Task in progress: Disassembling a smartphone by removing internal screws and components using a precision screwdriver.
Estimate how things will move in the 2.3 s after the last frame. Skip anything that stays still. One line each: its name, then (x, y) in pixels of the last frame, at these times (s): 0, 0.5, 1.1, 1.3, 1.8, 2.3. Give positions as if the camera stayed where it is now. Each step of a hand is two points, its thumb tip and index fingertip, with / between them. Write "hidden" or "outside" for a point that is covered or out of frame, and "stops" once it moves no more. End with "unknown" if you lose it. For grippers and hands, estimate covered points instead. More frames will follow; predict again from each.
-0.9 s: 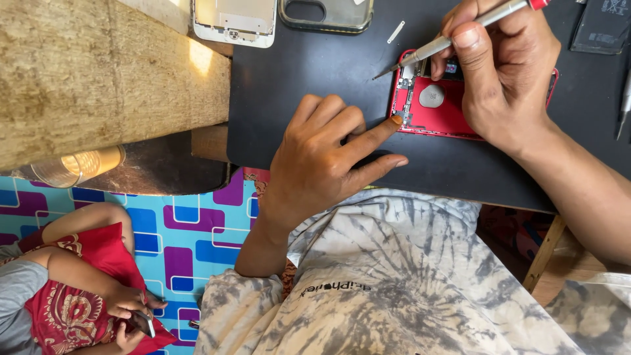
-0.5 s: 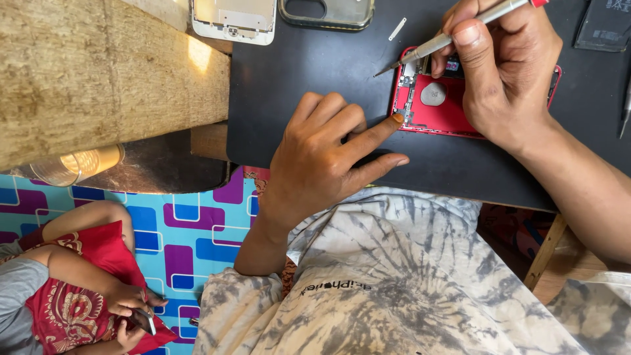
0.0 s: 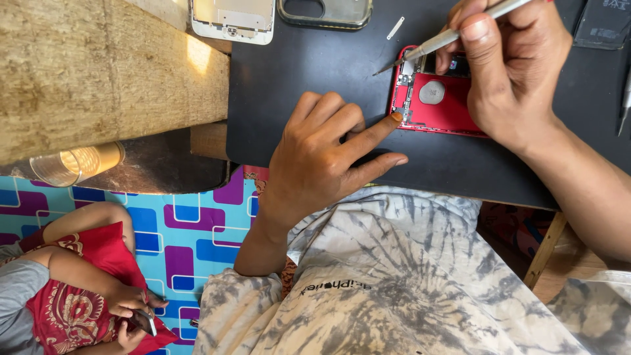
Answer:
silver precision screwdriver with red cap: (459, 32) (505, 85) (490, 96) (487, 96) (471, 94) (460, 112)
left hand: (406, 152)/(399, 122) (407, 147)/(396, 108) stops
right hand: (470, 19)/(468, 19) (499, 80)/(501, 73) (477, 94)/(479, 90) (472, 95)/(473, 89) (413, 113)/(471, 39) (420, 127)/(473, 104)

